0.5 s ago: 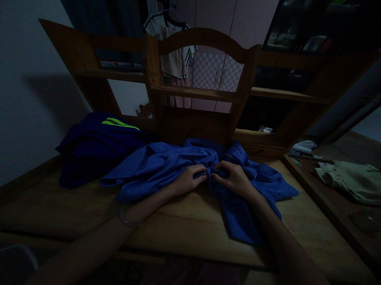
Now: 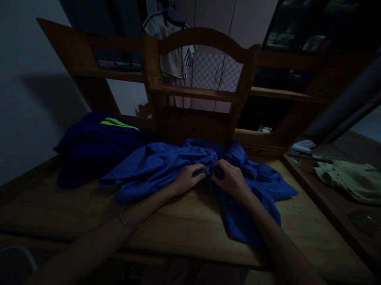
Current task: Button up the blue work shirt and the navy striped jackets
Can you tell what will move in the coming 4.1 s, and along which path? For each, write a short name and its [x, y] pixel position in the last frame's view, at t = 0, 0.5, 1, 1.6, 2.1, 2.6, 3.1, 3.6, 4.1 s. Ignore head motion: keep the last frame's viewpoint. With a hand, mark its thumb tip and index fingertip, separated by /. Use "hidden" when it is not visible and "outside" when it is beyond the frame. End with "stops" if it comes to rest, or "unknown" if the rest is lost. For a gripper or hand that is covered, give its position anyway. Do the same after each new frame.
blue work shirt: [204, 170] [204, 169] [204, 170] [204, 169] [203, 170] [203, 170] [203, 170] [202, 168] [174, 192]
left hand: [208, 174]/[208, 175] [205, 167]/[210, 165] [206, 168]/[208, 167] [206, 170]/[209, 168] [206, 167]/[210, 168] [207, 170]/[209, 168] [207, 167]/[209, 166] [204, 173]/[209, 167] [194, 211]/[184, 215]
right hand: [214, 173]/[214, 170] [218, 168]/[217, 163] [214, 169]/[215, 163] [210, 175]/[209, 167] [211, 173]/[208, 164] [212, 175]/[209, 166] [213, 174]/[211, 159] [210, 177]/[211, 156] [200, 179]/[191, 155]

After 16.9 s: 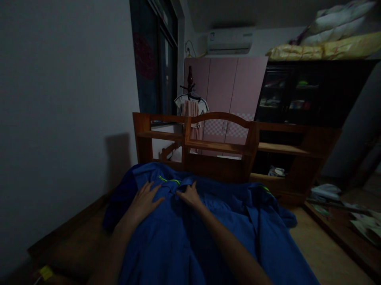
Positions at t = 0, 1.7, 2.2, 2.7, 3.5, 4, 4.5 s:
blue work shirt: [205, 234] [204, 229] [204, 230] [205, 231] [211, 253] [193, 253] [188, 257]
right hand: [177, 193]/[188, 187] [198, 176]/[197, 179] [190, 191]/[189, 185] [199, 177]/[205, 170] outside unknown

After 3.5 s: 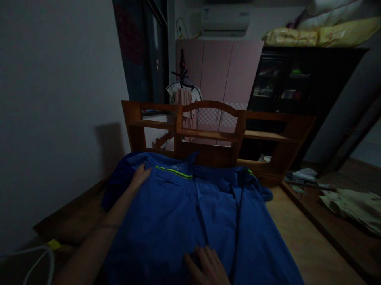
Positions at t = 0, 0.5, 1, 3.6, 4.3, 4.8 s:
blue work shirt: [199, 222] [186, 225] [180, 226] [172, 221] [178, 229] [184, 227]
left hand: [154, 166]/[151, 166] [147, 164]/[148, 159] [170, 164]/[168, 161] [184, 181]/[177, 169] [189, 190]/[186, 179] [191, 220]/[189, 203]

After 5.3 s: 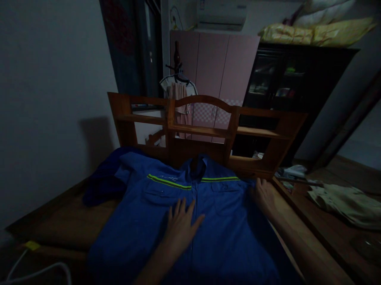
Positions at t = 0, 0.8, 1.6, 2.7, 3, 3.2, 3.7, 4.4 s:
blue work shirt: [192, 222] [193, 213] stops
left hand: [202, 214]/[195, 199] [187, 171]/[188, 172] [189, 181]/[191, 180] [194, 181]/[194, 180] [194, 182]/[194, 181] [194, 182]/[194, 180] [192, 182]/[194, 180] [195, 182]/[192, 182]

